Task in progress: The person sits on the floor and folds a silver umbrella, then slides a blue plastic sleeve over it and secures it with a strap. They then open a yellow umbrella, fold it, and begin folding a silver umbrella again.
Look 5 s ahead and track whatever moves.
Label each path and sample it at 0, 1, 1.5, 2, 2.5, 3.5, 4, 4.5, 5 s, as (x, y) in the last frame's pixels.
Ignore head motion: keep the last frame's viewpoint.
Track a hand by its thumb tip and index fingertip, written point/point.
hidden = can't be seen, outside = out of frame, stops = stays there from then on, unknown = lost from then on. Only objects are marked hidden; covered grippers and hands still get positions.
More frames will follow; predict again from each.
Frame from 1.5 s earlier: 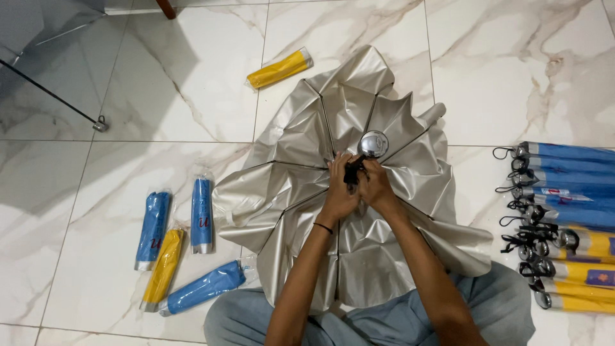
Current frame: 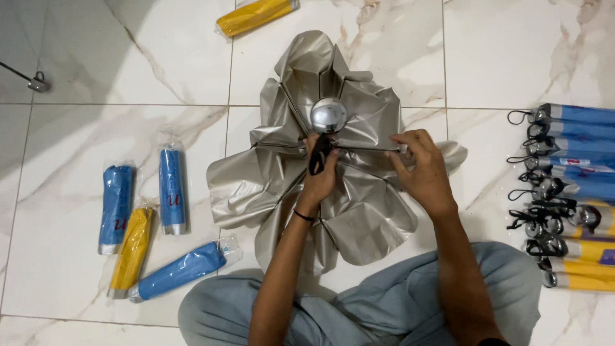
silver folding umbrella: (327, 159) (325, 150) (324, 152) (326, 149) (328, 147) stops
left hand: (336, 146)/(326, 137) (327, 134)/(310, 120) (324, 129)/(307, 116) (321, 129)/(320, 107) (323, 126)/(311, 107) (326, 120)/(320, 110) (324, 117)/(322, 105) (318, 116)/(315, 103) (324, 117)/(318, 103)
right hand: (389, 155)/(392, 139) (373, 161)/(370, 152) (379, 172)/(385, 147) (388, 160)/(389, 136) (374, 180)/(373, 152) (378, 176)/(376, 157) (382, 177)/(377, 154) (379, 178)/(375, 155) (377, 181)/(375, 156)

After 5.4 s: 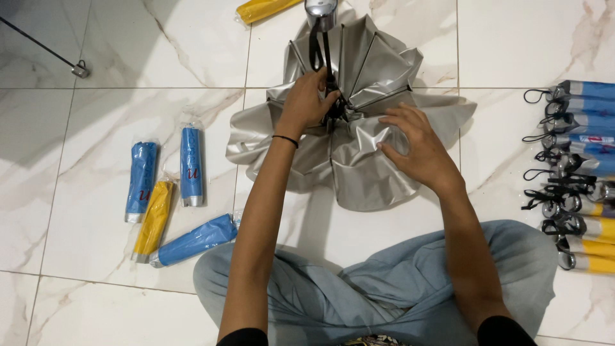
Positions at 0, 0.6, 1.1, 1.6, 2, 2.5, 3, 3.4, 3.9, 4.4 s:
silver folding umbrella: (338, 115) (338, 118) (338, 116) (346, 138) (351, 144) (340, 142) (328, 134) (320, 131) (322, 134) (326, 137)
left hand: (337, 92)/(328, 83) (342, 90)/(330, 89) (342, 83)/(324, 80) (356, 113)/(355, 103) (357, 123)/(358, 118) (327, 125)/(334, 129) (307, 121)/(314, 127) (308, 122)/(313, 122) (314, 123)/(321, 126) (333, 132)/(336, 130)
right hand: (381, 146)/(380, 121) (383, 150)/(381, 125) (402, 136)/(396, 111) (365, 128)/(366, 123) (360, 135)/(357, 127) (373, 164)/(366, 152) (383, 138)/(383, 138) (379, 148)/(376, 134) (390, 136)/(397, 123) (356, 146)/(357, 121)

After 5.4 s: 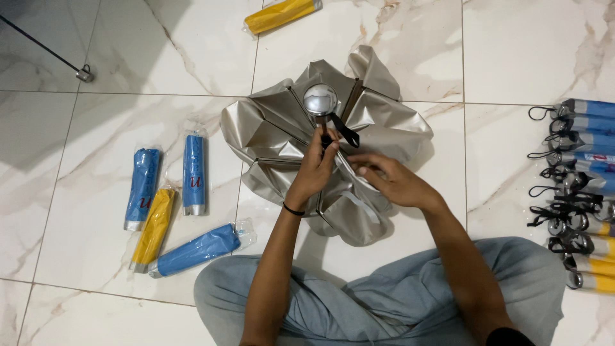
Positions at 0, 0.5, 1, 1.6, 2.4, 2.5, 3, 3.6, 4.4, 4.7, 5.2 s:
left hand: (334, 138)/(338, 140) (343, 146)/(344, 138) (328, 133)/(322, 151) (324, 134)/(329, 149) (319, 130)/(323, 144) (322, 133)/(325, 146) (323, 132)/(327, 146) (324, 131)/(329, 150) (323, 132)/(331, 144) stops
right hand: (359, 167)/(348, 158) (328, 186)/(326, 152) (337, 180)/(327, 168) (392, 144)/(387, 145) (370, 150)/(373, 141) (369, 147)/(374, 137) (392, 146)/(387, 143) (390, 164)/(391, 155) (391, 138)/(393, 147) (384, 157)/(390, 152) (306, 243)/(304, 212)

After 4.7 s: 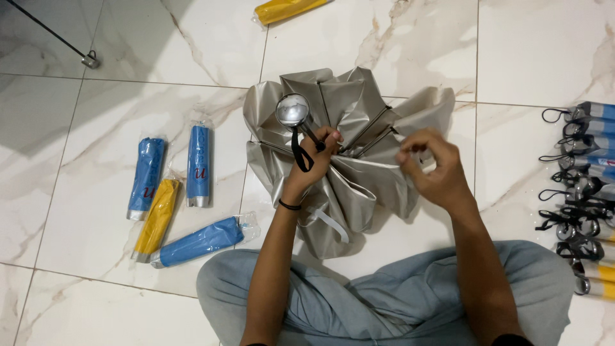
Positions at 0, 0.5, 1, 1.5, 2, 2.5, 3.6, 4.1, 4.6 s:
left hand: (336, 130)/(344, 141) (334, 130)/(342, 139) (343, 140)/(344, 150) (347, 138)/(350, 147) (357, 147)/(346, 152) (334, 122)/(332, 138) (333, 121)/(331, 140) stops
right hand: (396, 155)/(402, 149) (312, 240)/(310, 208) (307, 247)/(302, 212) (390, 155)/(394, 141) (353, 179)/(352, 154) (370, 177)/(377, 172) (388, 177)/(383, 172) (382, 190)/(383, 188) (380, 188)/(383, 194)

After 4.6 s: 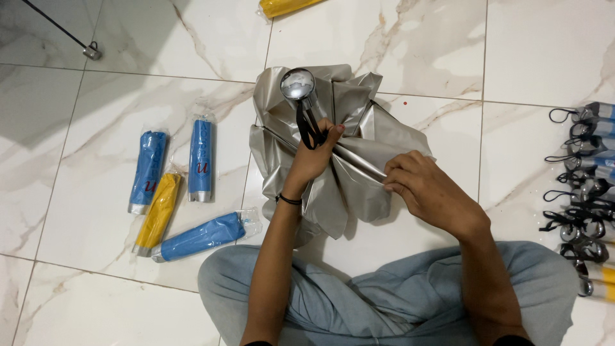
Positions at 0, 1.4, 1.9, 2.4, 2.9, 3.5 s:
left hand: (341, 121)/(335, 139) (351, 136)/(334, 154) (344, 131)/(332, 152) (344, 132)/(337, 150) (348, 136)/(338, 153) (344, 132)/(335, 151)
right hand: (385, 186)/(388, 192) (355, 184)/(346, 170) (395, 150)/(389, 151) (411, 140)/(406, 130) (417, 132)/(414, 139) (406, 155)/(403, 153)

